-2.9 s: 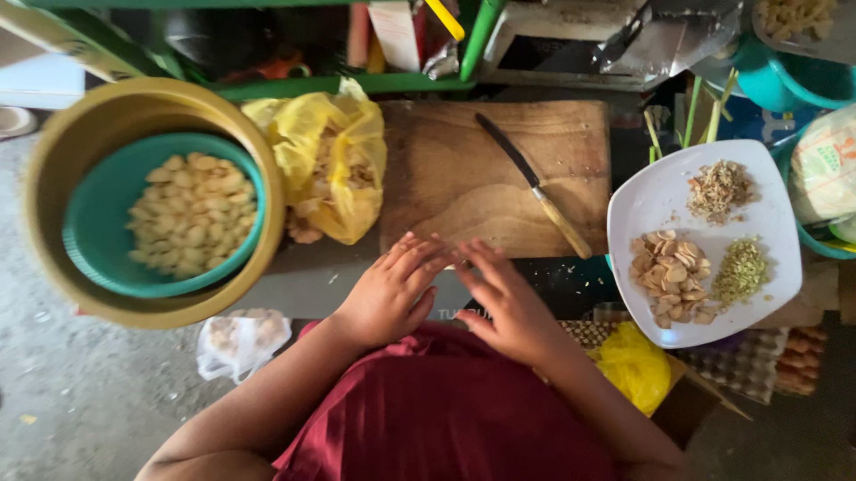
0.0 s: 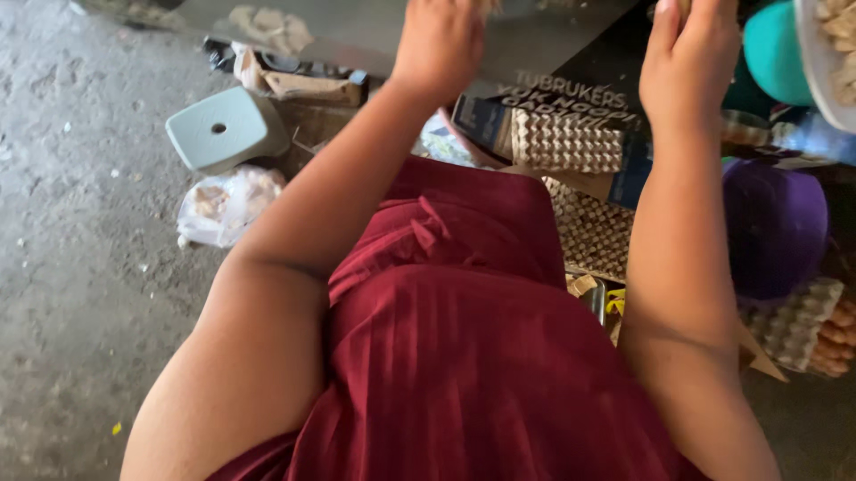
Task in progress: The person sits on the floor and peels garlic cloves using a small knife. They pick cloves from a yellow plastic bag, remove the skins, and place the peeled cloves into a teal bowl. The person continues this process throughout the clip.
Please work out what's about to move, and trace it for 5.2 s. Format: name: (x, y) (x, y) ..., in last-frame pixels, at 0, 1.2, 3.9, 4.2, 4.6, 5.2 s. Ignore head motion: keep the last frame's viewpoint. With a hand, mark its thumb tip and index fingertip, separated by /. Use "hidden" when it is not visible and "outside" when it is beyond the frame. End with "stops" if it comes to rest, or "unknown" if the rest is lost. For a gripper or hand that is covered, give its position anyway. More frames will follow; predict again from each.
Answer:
wooden-handled knife: (683, 7) outside stops
partial garlic bulb: hidden (413, 5) hidden (440, 19) (441, 31) (448, 42)
left hand: (473, 25)/(472, 5) (414, 35)/outside outside/(398, 13) (437, 53)/outside (441, 64)/(434, 6) (443, 65)/(440, 17)
right hand: (673, 13)/outside outside (411, 204)/(409, 201) (402, 180)/(396, 176) (425, 162)/(416, 154) (431, 177)/(421, 152)

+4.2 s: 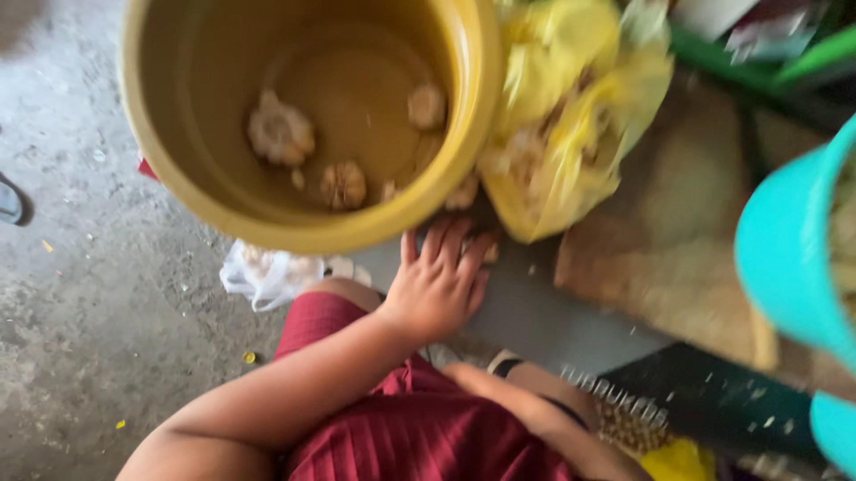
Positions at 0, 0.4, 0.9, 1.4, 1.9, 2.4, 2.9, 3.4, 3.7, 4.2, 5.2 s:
wooden-handled knife: (760, 327) (760, 327) (760, 327) (755, 324) (750, 320) (746, 317) (715, 298) (654, 260) (652, 246) (580, 211) (621, 308)
yellow plastic bag of garlic skins: (568, 120) (568, 120) (568, 120) (568, 120) (568, 120) (568, 120) (568, 120) (568, 120) (568, 120) (568, 120) (559, 209)
partial garlic bulb: (491, 253) (490, 244) (494, 257) (508, 253) (522, 248) (514, 247) (511, 246) (500, 237) (493, 241) (484, 287) hidden
right hand: (425, 297)/(420, 289) (451, 289)/(444, 276) (452, 316)/(449, 290) (671, 403)/(682, 403) (698, 340)/(701, 345) (727, 317)/(752, 326) (694, 347)/(727, 315) (654, 308)/(651, 266) (624, 280)/(625, 263) (558, 253)/(567, 190) (584, 332)/(589, 278)

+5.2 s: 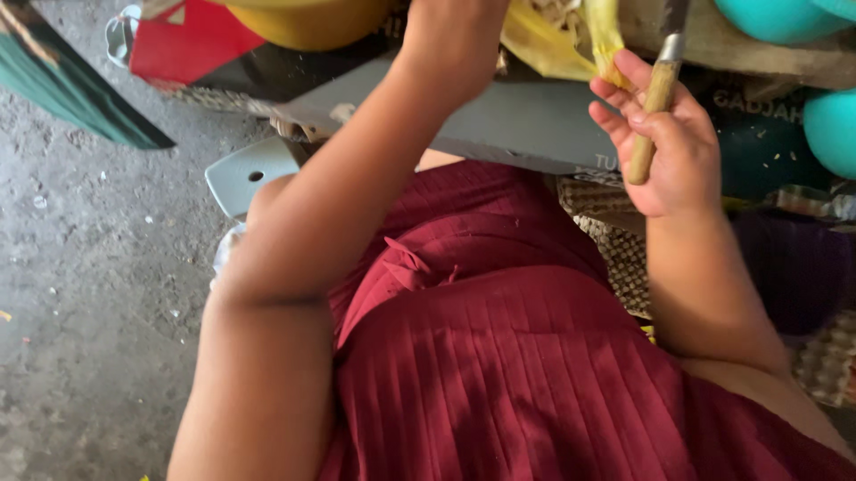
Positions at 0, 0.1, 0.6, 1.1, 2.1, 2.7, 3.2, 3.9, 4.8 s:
wooden-handled knife: (670, 53) (655, 50) (637, 35) outside outside outside outside outside outside
yellow plastic bag of garlic skins: (562, 37) (556, 33) (524, 71) (530, 11) stops
partial garlic bulb: hidden hidden (473, 103) (457, 67) outside outside outside outside outside
left hand: (479, 36)/outside (479, 53)/outside (459, 122)/(467, 93) (458, 80)/(453, 49) outside outside outside outside outside
right hand: (635, 114)/(622, 59) (633, 109)/(625, 53) (624, 64)/(613, 37) outside outside outside outside outside outside

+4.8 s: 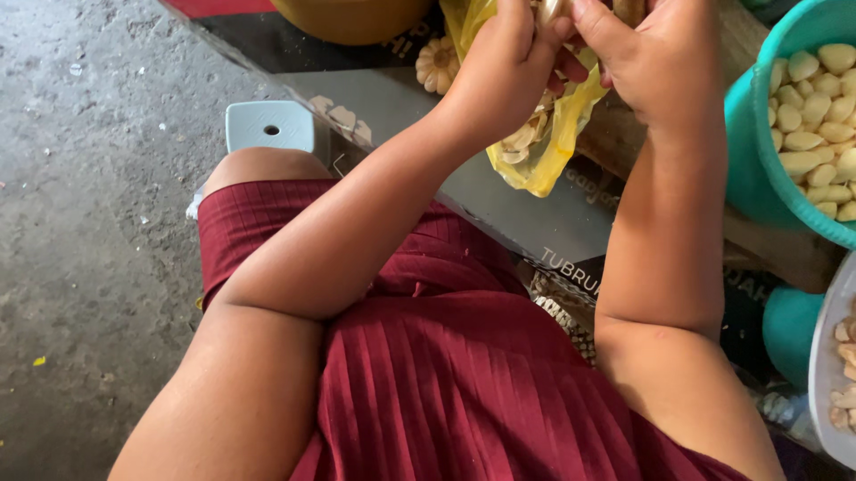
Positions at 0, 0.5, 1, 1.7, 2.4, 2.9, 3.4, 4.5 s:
wooden-handled knife: (626, 11) hidden hidden (643, 53) (582, 28) (591, 26) (600, 21) hidden
partial garlic bulb: (551, 9) (590, 22) hidden hidden hidden hidden hidden hidden
garlic clove: hidden hidden (586, 9) (564, 22) (572, 15) (571, 3) (582, 15) (566, 51)
left hand: (565, 22)/(560, 2) (573, 21)/(572, 20) (589, 16)/(605, 9) (568, 30)/(557, 18) (564, 32)/(550, 15) (567, 20)/(548, 11) (570, 36)/(552, 18) (568, 68)/(584, 15)
right hand: outside/(591, 3) outside/(622, 20) unknown

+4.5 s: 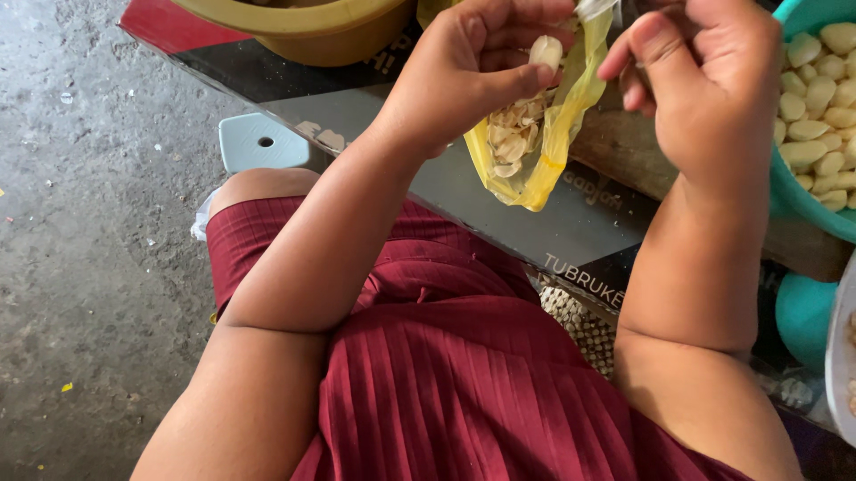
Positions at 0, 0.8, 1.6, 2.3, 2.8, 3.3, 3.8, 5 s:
wooden-handled knife: hidden (562, 37) (575, 35) (585, 30) (592, 27) (604, 21) hidden hidden
garlic clove: (546, 53) (528, 11) (541, 15) (525, 30) (526, 31) (517, 31) (525, 27) (542, 28)
left hand: (549, 70)/(561, 17) (532, 18)/(530, 14) (525, 20)/(530, 10) (523, 30)/(527, 15) (518, 39)/(513, 32) (514, 35)/(516, 15) (513, 23)/(518, 15) (532, 33)/(544, 19)
right hand: (637, 11)/(621, 19) (578, 65)/(563, 17) (589, 53)/(565, 23) (587, 48)/(564, 19) (598, 35)/(584, 16) (613, 28)/(598, 32) (642, 25)/(633, 48) (582, 53)/(573, 4)

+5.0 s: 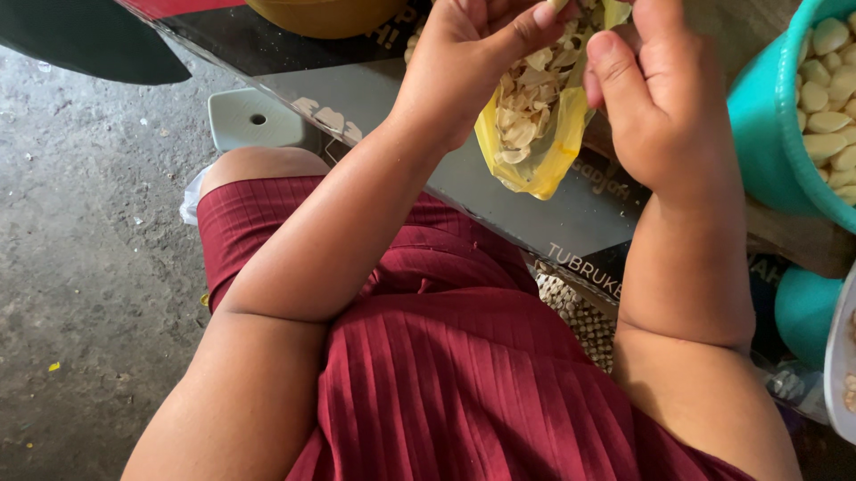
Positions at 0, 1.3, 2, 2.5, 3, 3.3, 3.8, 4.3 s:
wooden-handled knife: hidden hidden (757, 117) (770, 113) (733, 113) (710, 99) (658, 67) (654, 76)
partial garlic bulb: hidden (751, 38) (754, 69) (756, 90) (720, 103) (760, 105) stops
garlic clove: hidden hidden hidden hidden hidden (681, 52) (623, 41) (616, 47)
left hand: (547, 10)/outside (679, 65)/(706, 41) (708, 102)/(741, 66) (729, 99)/(733, 67) unknown
right hand: (602, 32)/outside outside (721, 120)/(761, 84) (735, 97)/(737, 94) (708, 102)/(727, 105) (742, 113)/(763, 62) (647, 111)/(668, 54) (650, 124)/(670, 56)

